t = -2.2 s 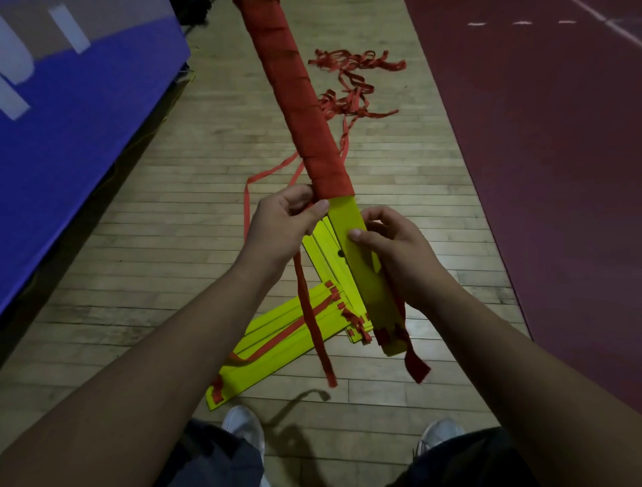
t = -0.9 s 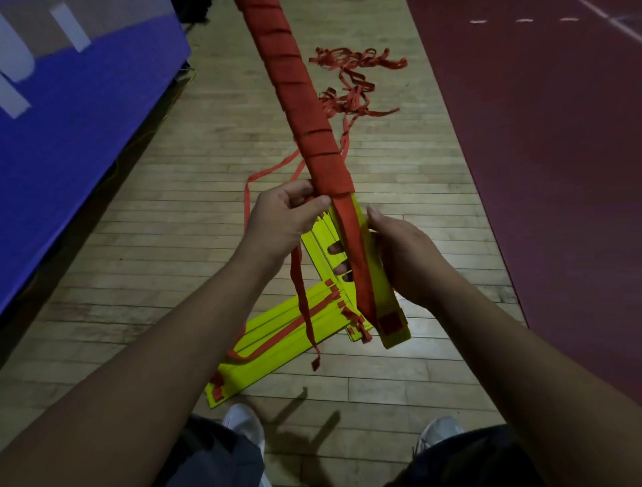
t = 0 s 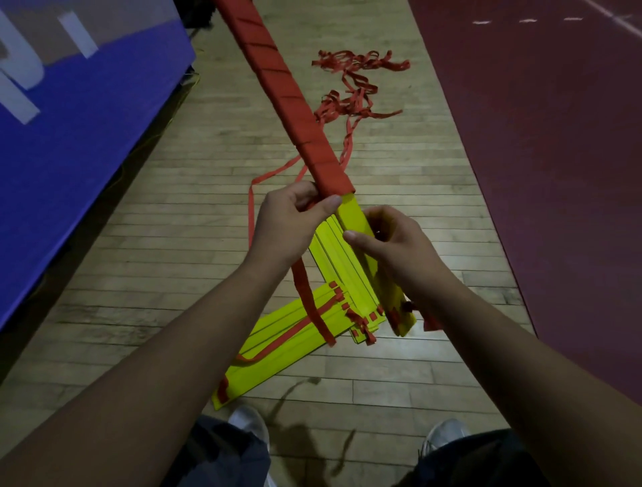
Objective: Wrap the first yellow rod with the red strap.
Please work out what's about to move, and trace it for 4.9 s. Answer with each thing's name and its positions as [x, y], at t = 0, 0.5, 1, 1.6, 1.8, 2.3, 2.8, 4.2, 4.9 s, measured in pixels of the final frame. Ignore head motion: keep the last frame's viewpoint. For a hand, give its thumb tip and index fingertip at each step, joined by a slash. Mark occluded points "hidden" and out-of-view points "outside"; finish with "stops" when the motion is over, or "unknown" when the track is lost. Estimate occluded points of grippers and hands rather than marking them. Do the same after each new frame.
yellow slat bundle wrapped in red strap: [323, 165] [334, 159] [321, 163] [330, 165] [309, 167] [316, 161] [301, 170] [297, 169] [288, 159]
left hand: [335, 200]/[335, 193] [330, 194]/[328, 202] [331, 187]/[335, 197] [335, 181]/[329, 196] [345, 201]/[325, 200] [338, 216]/[322, 208] [340, 206]/[327, 200] [305, 212]/[302, 192] [297, 215]/[296, 193]
right hand: [346, 230]/[351, 224] [366, 222]/[350, 227] [358, 215]/[345, 224] [361, 233]/[376, 235] [351, 240]/[367, 236] [361, 238]/[364, 231] [340, 246]/[351, 238] [340, 278]/[346, 262] [358, 271]/[341, 269]

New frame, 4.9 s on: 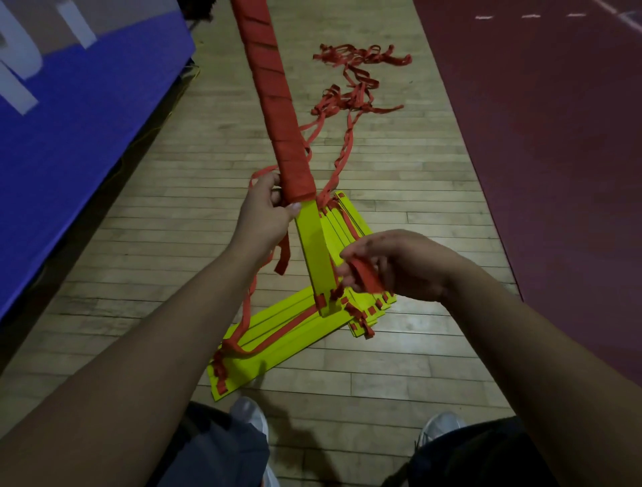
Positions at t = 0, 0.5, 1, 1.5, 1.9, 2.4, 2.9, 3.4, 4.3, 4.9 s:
yellow slat bundle wrapped in red strap: [289, 151] [327, 162] [347, 175] [339, 175] [327, 181] [320, 164] [322, 176] [332, 155] [315, 171] [346, 154]
left hand: [298, 207]/[297, 185] [329, 225]/[331, 203] [346, 231]/[348, 208] [366, 224]/[360, 216] [347, 218]/[344, 207] [339, 208]/[337, 201] [349, 217]/[339, 222] [343, 208]/[345, 196] [330, 208]/[331, 201] [335, 206]/[341, 206]
right hand: [358, 263]/[340, 261] [353, 236]/[354, 249] [356, 230]/[365, 234] [356, 226]/[366, 227] [357, 235]/[365, 225] [371, 223]/[368, 228] [355, 239]/[371, 208] [386, 211]/[364, 223] [354, 228]/[346, 216] [376, 219]/[367, 222]

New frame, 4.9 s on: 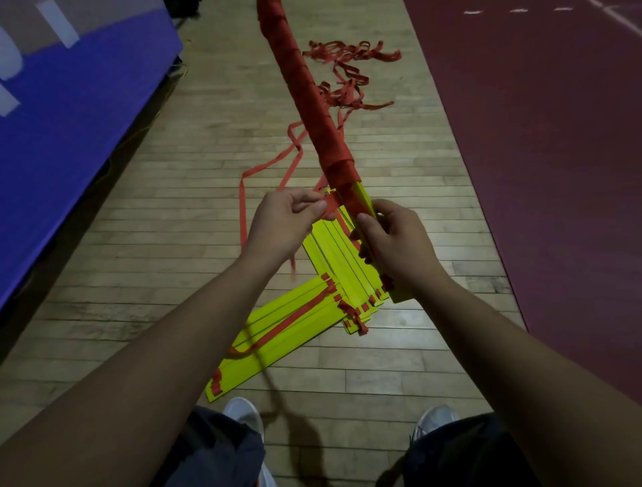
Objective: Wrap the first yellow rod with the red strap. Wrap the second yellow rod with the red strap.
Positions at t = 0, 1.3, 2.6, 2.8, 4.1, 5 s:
yellow slat bundle wrapped in red strap: [331, 151] [291, 160] [299, 155] [313, 151] [416, 303] [418, 307]
yellow slat bundle with loose red strap: [280, 332] [280, 332] [280, 332] [280, 332] [280, 332] [277, 307]
left hand: [321, 203]/[327, 203] [339, 203]/[330, 205] [325, 204]/[328, 211] [326, 213]/[324, 220] [419, 323]/[418, 323] [339, 278]/[320, 280]
right hand: [362, 215]/[354, 218] [345, 245]/[342, 234] [337, 226]/[340, 222] [336, 228]/[346, 225] [423, 323]/[424, 319] [389, 276]/[397, 277]

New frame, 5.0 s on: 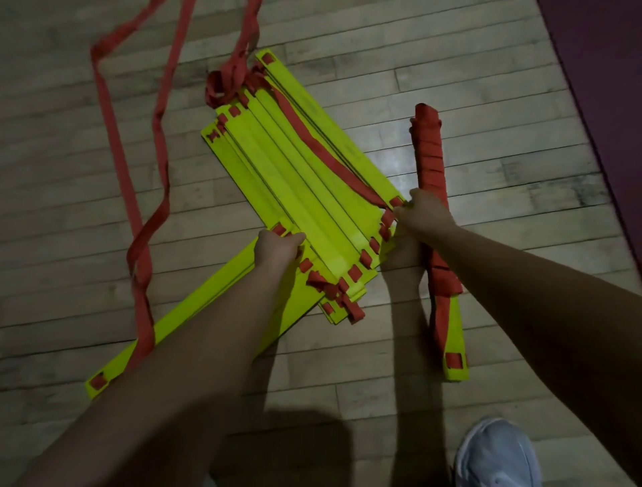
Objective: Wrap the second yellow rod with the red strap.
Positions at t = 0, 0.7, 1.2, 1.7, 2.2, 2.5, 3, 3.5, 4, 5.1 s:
yellow slat bundle with loose red strap: [201, 306] [205, 333] [246, 333] [188, 340] hidden hidden hidden hidden hidden hidden
left hand: [302, 230]/[272, 236] [313, 274]/[274, 254] [270, 276]/[258, 254] [206, 260]/[218, 238] unknown
right hand: [392, 212]/[405, 210] [357, 263]/[382, 237] [302, 278]/[323, 270] [287, 260]/[297, 264] unknown

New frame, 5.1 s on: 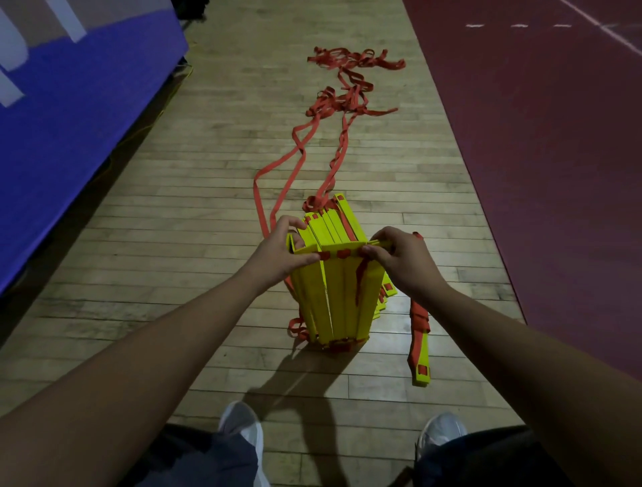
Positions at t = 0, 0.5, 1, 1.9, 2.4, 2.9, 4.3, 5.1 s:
yellow slat bundle with loose red strap: [336, 293] [330, 303] [331, 306] [322, 311] [320, 311] [317, 314] [347, 298] [352, 246]
left hand: [319, 255]/[306, 229] [309, 253]/[325, 234] [329, 262]/[325, 250] [288, 215]/[316, 247] [315, 270]/[307, 247] [304, 265]/[298, 254] [290, 202]/[289, 204] [312, 222]/[316, 221]
right hand: [363, 244]/[369, 243] [358, 245]/[359, 245] [354, 253]/[353, 252] [333, 266]/[338, 265] [340, 256]/[343, 257] [337, 264]/[328, 262] [334, 249]/[328, 248] [331, 252]/[338, 211]

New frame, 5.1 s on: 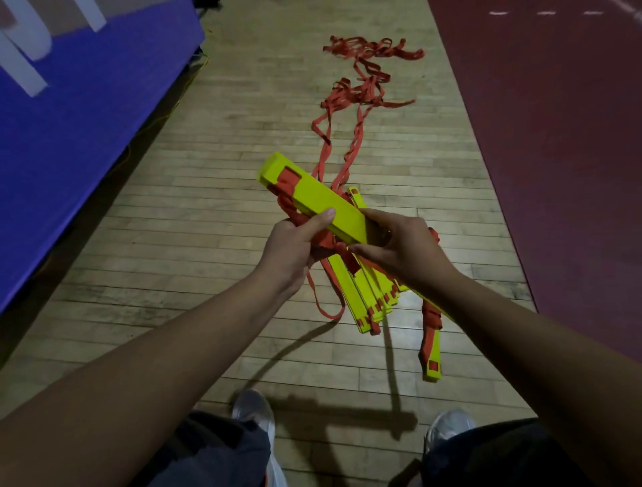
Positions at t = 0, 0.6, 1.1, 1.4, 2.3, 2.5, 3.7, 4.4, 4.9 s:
yellow slat bundle with loose red strap: [371, 241] [367, 250] [378, 262] [365, 265] [368, 251] [341, 247] [383, 275] [431, 270] [401, 266]
left hand: [332, 216]/[336, 215] [335, 217]/[325, 201] [316, 214]/[287, 159] [313, 209]/[306, 188] [372, 283]/[359, 265] [344, 265]/[336, 238] [336, 276]/[342, 241] [270, 212]/[276, 200] [271, 192]/[271, 200]
right hand: [350, 246]/[358, 205] [350, 256]/[348, 231] [356, 254]/[358, 246] [347, 258]/[345, 247] [394, 202]/[388, 210] [374, 239]/[374, 245] [354, 254]/[362, 273] [378, 251]/[392, 264] [378, 239]/[384, 261]

